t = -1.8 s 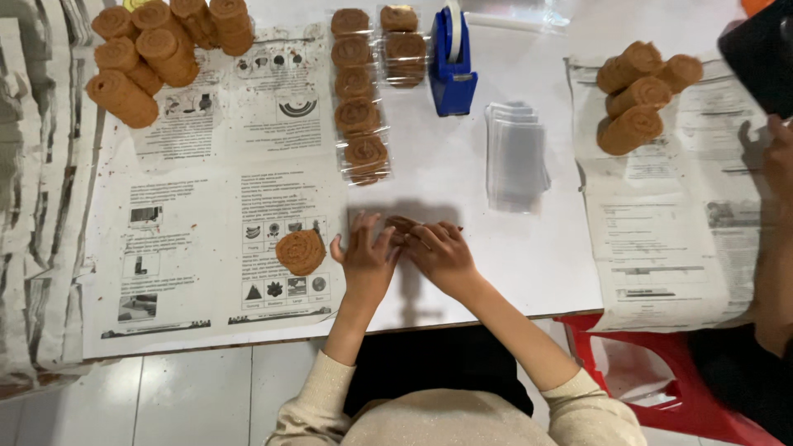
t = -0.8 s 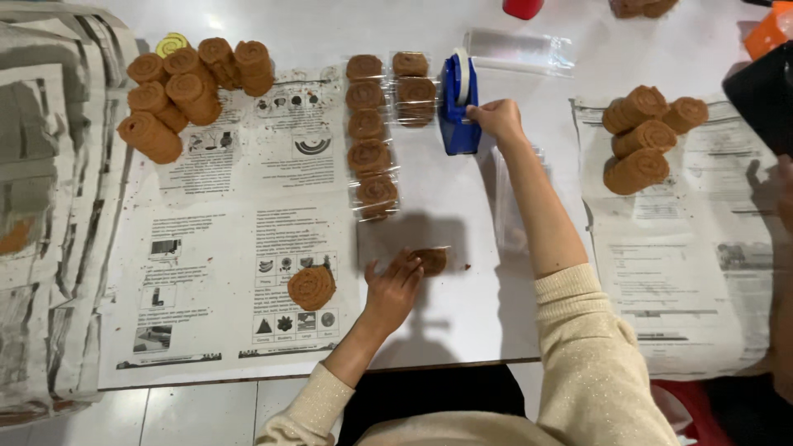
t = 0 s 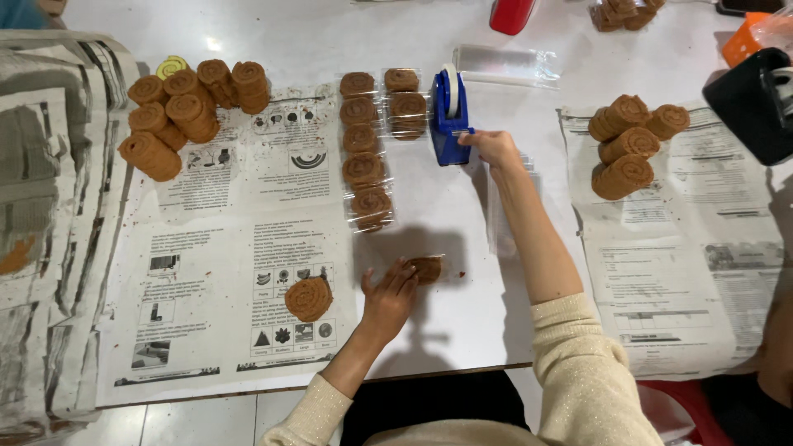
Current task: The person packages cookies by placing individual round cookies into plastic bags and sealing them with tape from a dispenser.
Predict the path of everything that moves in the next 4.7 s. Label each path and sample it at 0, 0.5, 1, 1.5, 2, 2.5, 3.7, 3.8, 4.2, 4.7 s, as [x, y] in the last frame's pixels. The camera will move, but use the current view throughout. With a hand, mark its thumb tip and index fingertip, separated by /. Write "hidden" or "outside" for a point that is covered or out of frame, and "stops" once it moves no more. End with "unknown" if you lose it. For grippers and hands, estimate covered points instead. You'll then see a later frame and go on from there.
left hand: [413, 282]/[416, 279] [413, 282]/[416, 278] [413, 282]/[416, 277] [417, 285]/[418, 277] [416, 279]/[416, 273] [416, 279]/[417, 275] [422, 290]/[421, 280] stops
right hand: [457, 136]/[468, 135] [461, 141]/[461, 143] [464, 140]/[463, 141] [461, 204]/[463, 204] [430, 275]/[429, 271] [429, 272]/[428, 266] [427, 288]/[427, 281] stops

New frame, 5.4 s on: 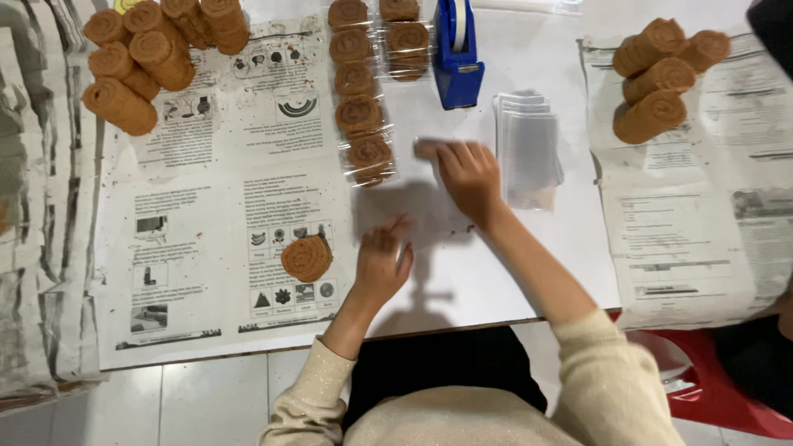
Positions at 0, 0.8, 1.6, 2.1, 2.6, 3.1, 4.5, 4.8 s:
round brown cookie in clear plastic: [430, 150] [405, 91] stops
round brown spiral cookie: [306, 258] [306, 258] [306, 258] [306, 258] [306, 258] [306, 258] [303, 257] [391, 227]
clear plastic wrapper: hidden [530, 143] [533, 160] [542, 159] [532, 175] [409, 238] [389, 250] [390, 251]
left hand: [413, 242]/[411, 222] [418, 248]/[424, 235] [504, 219]/[510, 191] [508, 213]/[515, 191] [461, 218]/[466, 189] [414, 290]/[413, 271] [410, 289]/[407, 280] [410, 292]/[412, 271]
right hand: [444, 152]/[439, 149] [502, 182]/[504, 150] [539, 182]/[559, 178] [571, 183]/[574, 166] [517, 200]/[510, 197] [415, 248]/[424, 224] [317, 272]/[296, 237] [394, 251]/[384, 212]

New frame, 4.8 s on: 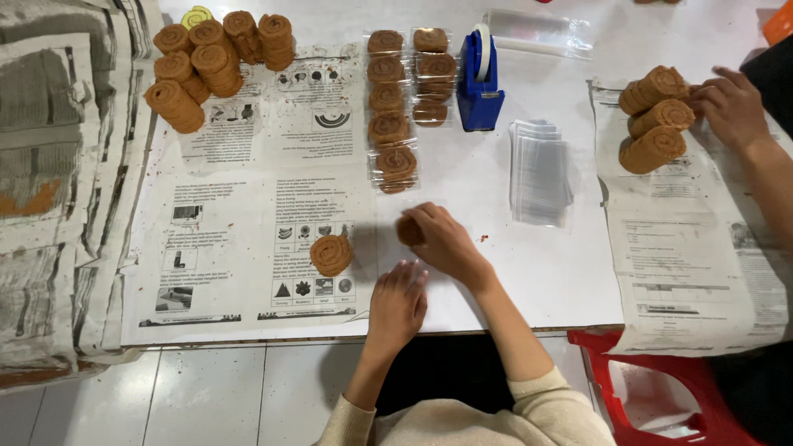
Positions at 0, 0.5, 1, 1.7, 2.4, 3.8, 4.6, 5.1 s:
round brown spiral cookie: [413, 229] [422, 240] [426, 234] [428, 238] [436, 236] [433, 239] [427, 247] [428, 247]
clear plastic wrapper: [409, 254] [410, 250] [410, 247] [416, 245] [433, 232] [430, 233] [426, 243] [425, 239]
left hand: [425, 294]/[429, 274] [424, 293]/[428, 271] [422, 291]/[426, 272] [426, 279]/[426, 269] [421, 235]/[417, 230] [427, 249]/[421, 229] [419, 257]/[409, 231] [426, 261]/[422, 239]
right hand: [413, 253]/[407, 216] [426, 259]/[417, 225] [428, 255]/[422, 218] [439, 295]/[445, 259] [450, 234]/[449, 231] [440, 252]/[436, 229] [441, 239]/[440, 230] [441, 236]/[438, 226]

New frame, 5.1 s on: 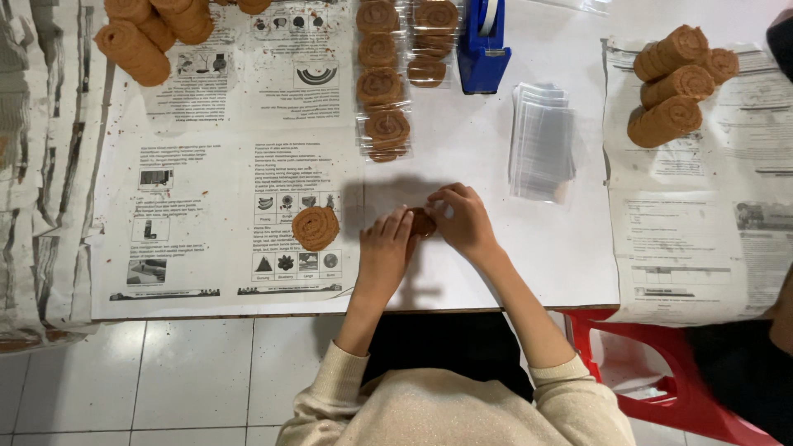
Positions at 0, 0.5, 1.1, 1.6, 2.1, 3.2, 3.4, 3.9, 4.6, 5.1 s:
round brown spiral cookie: [419, 223] [420, 222] [415, 226] [421, 221] [432, 206] [436, 201] stops
clear plastic wrapper: [416, 213] [414, 207] [414, 219] [421, 220] [430, 203] [435, 199] stops
left hand: [417, 236]/[413, 213] [423, 240]/[417, 213] [425, 236]/[405, 224] [418, 239]/[409, 228] [417, 219]/[424, 214] [427, 214]/[428, 210] [426, 216]/[427, 211] [424, 216]/[430, 209] [427, 219]/[430, 208] [419, 217]/[430, 209]
right hand: [433, 210]/[430, 200] [428, 190]/[427, 181] [433, 227]/[431, 227] [428, 237]/[429, 234] [455, 204]/[461, 198] [496, 55]/[501, 61] [498, 68]/[498, 75] [474, 116]/[480, 119] [443, 208]/[445, 211] [445, 205]/[458, 193]

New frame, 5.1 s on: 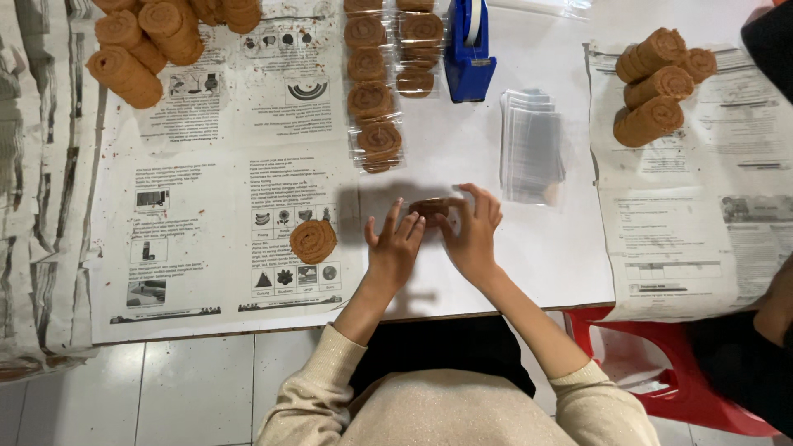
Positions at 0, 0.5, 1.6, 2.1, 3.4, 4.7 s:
round brown spiral cookie: [429, 209] [425, 213] [416, 80] stops
clear plastic wrapper: [429, 208] [425, 212] [416, 80] stops
clear plastic wrapper: hidden hidden hidden [539, 143] [548, 158] [400, 257]
left hand: [413, 229]/[423, 221] [415, 229]/[420, 221] [405, 224]/[410, 220] [410, 223]/[415, 222] [408, 227]/[415, 223] [342, 266]/[302, 227]
right hand: [438, 217]/[449, 205] [429, 228]/[425, 215] [416, 85]/[419, 75] [517, 176]/[529, 155] [540, 184]/[543, 171] [414, 271]/[410, 257]

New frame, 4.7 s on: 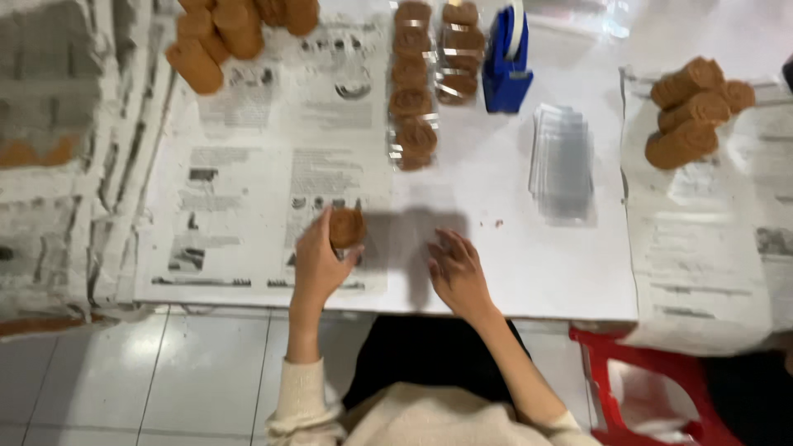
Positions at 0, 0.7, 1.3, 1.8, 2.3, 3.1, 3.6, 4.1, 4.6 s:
round brown spiral cookie: [346, 227] [341, 219] [429, 224] [430, 229] [430, 229] [437, 233] [433, 232] [437, 228] [439, 230]
clear plastic wrapper: [420, 245] [417, 235] [427, 235] [425, 236] [425, 236] [432, 227] [429, 223] [432, 218] [429, 212]
left hand: [364, 247]/[331, 207] [354, 231]/[332, 204] [435, 240]/[422, 210] [430, 254]/[408, 213] [428, 270]/[421, 265] [424, 224]/[418, 226] [424, 225]/[416, 224] [435, 245]/[439, 229] [432, 244]/[437, 228]
right hand: [432, 261]/[429, 248] [425, 262]/[429, 242] [439, 269]/[443, 248] [438, 273]/[444, 249] [432, 282]/[441, 250] [459, 224]/[456, 221] [436, 240]/[434, 228] [437, 243]/[432, 234] [444, 200]/[445, 192]

